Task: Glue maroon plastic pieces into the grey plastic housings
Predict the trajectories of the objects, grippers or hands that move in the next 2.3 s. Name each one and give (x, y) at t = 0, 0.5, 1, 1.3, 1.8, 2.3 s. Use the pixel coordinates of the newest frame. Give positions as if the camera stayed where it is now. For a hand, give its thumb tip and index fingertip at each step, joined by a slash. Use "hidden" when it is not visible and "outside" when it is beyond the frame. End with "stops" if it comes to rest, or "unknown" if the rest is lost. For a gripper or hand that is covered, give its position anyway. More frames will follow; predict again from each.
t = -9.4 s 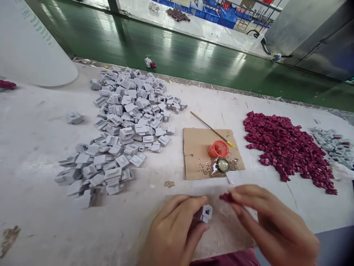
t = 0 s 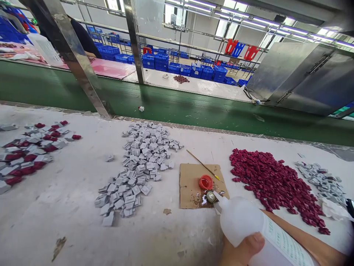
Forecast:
large white squeeze bottle: (263, 235) (254, 222) (176, 162) (73, 86) (81, 116) (80, 117)
left hand: (263, 244)/(260, 222) (267, 236)/(243, 198) (193, 188)/(161, 112) (58, 67)/(59, 53) (67, 110)/(60, 99) (107, 138)/(113, 133)

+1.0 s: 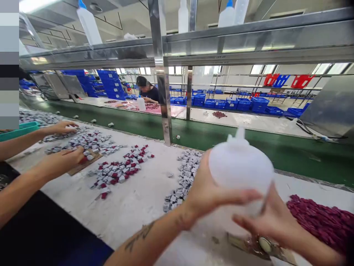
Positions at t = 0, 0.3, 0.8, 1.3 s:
large white squeeze bottle: (238, 185) (172, 131) (160, 143) (159, 144)
left hand: (259, 196)/(227, 152) (172, 125)/(171, 117) (157, 140)/(154, 134) (172, 160)/(172, 156)
right hand: (232, 206)/(243, 160) (165, 148)/(180, 120) (165, 143)/(165, 137) (171, 163)/(170, 162)

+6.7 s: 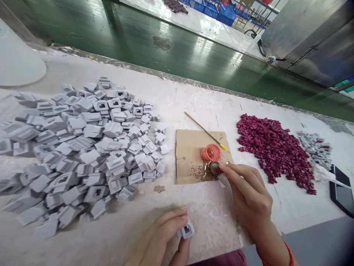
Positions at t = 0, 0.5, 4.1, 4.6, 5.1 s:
grey plastic housing: hidden (189, 222) (136, 44) stops
maroon plastic piece: (220, 168) (220, 169) (144, 48) stops
maroon plastic piece: hidden hidden (253, 200) (220, 169) (218, 169)
right hand: (233, 174)/(220, 164) (232, 173)/(220, 166) (262, 201)/(257, 190) (231, 176)/(222, 170) (228, 176)/(218, 171)

